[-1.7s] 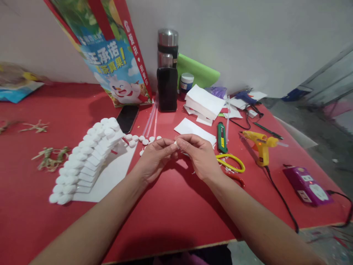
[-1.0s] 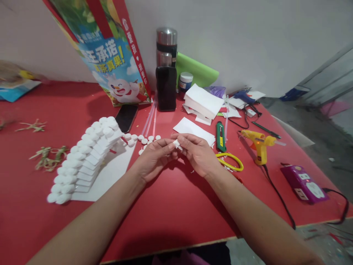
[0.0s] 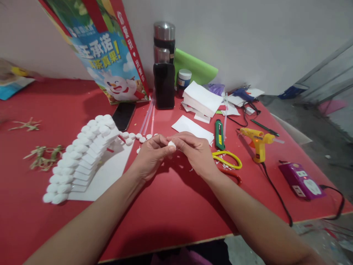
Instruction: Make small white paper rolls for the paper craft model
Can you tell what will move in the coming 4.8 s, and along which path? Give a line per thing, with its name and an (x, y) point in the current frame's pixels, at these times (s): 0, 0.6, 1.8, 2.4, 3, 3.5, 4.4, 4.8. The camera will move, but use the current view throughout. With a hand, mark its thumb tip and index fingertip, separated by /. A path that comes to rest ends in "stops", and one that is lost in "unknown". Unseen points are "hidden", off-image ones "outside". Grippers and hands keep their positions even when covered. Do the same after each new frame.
left hand: (179, 147)/(167, 147) (178, 147)/(167, 146) (178, 147)/(171, 145) (174, 146)/(170, 138) (176, 143)/(173, 144) (177, 142)/(172, 142) (175, 144)/(169, 142) (174, 142)/(168, 142)
right hand: (173, 139)/(167, 143) (173, 140)/(165, 142) (171, 141)/(166, 137) (179, 141)/(178, 129) (177, 140)/(177, 144) (176, 141)/(177, 144) (180, 138)/(185, 139) (233, 158)/(235, 161)

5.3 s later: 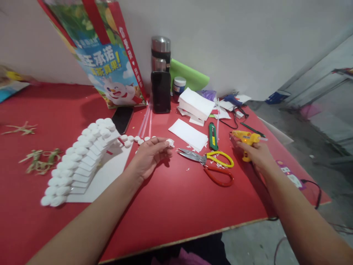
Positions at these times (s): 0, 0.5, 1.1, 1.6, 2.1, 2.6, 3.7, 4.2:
small white paper roll: (170, 143) (162, 137) (166, 139) (166, 140) (166, 139) (166, 140) (171, 141) (175, 146)
yellow hot glue gun: (247, 141) (194, 139) (195, 141) (195, 142) (195, 142) (196, 142) (243, 140) (241, 140)
left hand: (173, 142)/(168, 143) (165, 137)/(160, 138) (169, 139)/(163, 139) (169, 140)/(163, 139) (168, 139)/(163, 139) (169, 140)/(164, 140) (170, 144)/(168, 140) (176, 149)/(173, 142)
right hand: (236, 139)/(239, 144) (185, 145)/(189, 161) (186, 148)/(193, 163) (185, 149)/(194, 165) (185, 149)/(198, 167) (185, 150)/(197, 166) (234, 141)/(235, 143) (244, 154)/(249, 145)

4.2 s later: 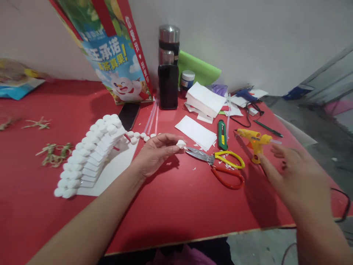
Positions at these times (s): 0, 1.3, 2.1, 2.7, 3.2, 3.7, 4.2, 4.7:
small white paper roll: (181, 144) (184, 147) (185, 151) (185, 152) (185, 152) (186, 148) stops
left hand: (182, 148)/(179, 140) (185, 147)/(179, 147) (188, 149)/(179, 152) (189, 152)/(179, 153) (189, 151)/(180, 153) (188, 150)/(180, 147) (191, 151)/(185, 148) (187, 149)/(189, 150)
right hand: (256, 154)/(262, 145) (189, 153)/(180, 139) (184, 153)/(180, 146) (184, 153)/(178, 148) (184, 153)/(179, 150) (192, 136)/(177, 139) (187, 142)/(178, 144) (184, 150)/(186, 150)

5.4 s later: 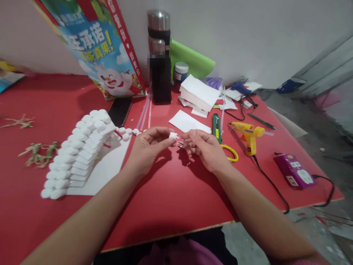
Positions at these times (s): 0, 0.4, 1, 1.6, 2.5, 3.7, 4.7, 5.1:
small white paper roll: (173, 136) (178, 140) (169, 133) (168, 131) (172, 135) (174, 138) stops
scissors with red and yellow handles: (226, 154) (226, 154) (206, 154) (211, 157) (202, 155) (200, 153) (194, 152) (195, 153)
left hand: (177, 140)/(173, 133) (180, 144)/(176, 137) (170, 138)/(167, 132) (167, 135)/(164, 130) (175, 138)/(171, 134) (179, 143)/(173, 137) (178, 142)/(172, 138) (178, 143)/(172, 140)
right hand: (188, 131)/(184, 139) (187, 138)/(189, 144) (226, 165)/(209, 148) (222, 163)/(213, 155) (199, 163)/(202, 152) (192, 165)/(198, 148) (184, 163)/(192, 147) (185, 164)/(192, 148)

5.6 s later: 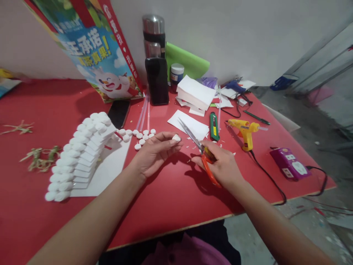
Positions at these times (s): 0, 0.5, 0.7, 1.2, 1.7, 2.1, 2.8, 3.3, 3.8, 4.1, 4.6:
right hand: (192, 158)/(197, 147) (186, 166)/(193, 142) (186, 166)/(193, 143) (188, 164)/(194, 145) (189, 164)/(195, 147) (190, 164)/(195, 148) (195, 158)/(200, 143) (186, 165)/(193, 146) (185, 167)/(192, 148) (185, 168)/(192, 150) (193, 158)/(199, 147)

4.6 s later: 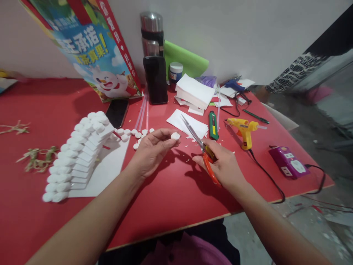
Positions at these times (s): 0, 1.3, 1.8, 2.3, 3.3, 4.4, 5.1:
small white paper roll: (175, 136) hidden hidden (176, 147) hidden hidden (178, 144)
scissors with red and yellow handles: (202, 146) (196, 150) (196, 152) (198, 154) (197, 148) (196, 152) (207, 149)
left hand: (178, 141)/(175, 134) (178, 143)/(177, 141) (177, 143)/(175, 144) (178, 147)/(178, 149) (179, 146)/(178, 140) (177, 147)/(176, 144) (178, 148)/(176, 141)
right hand: (192, 157)/(198, 147) (185, 166)/(193, 147) (188, 165)/(193, 149) (191, 166)/(195, 152) (189, 166)/(195, 146) (190, 163)/(193, 148) (211, 155)/(207, 144)

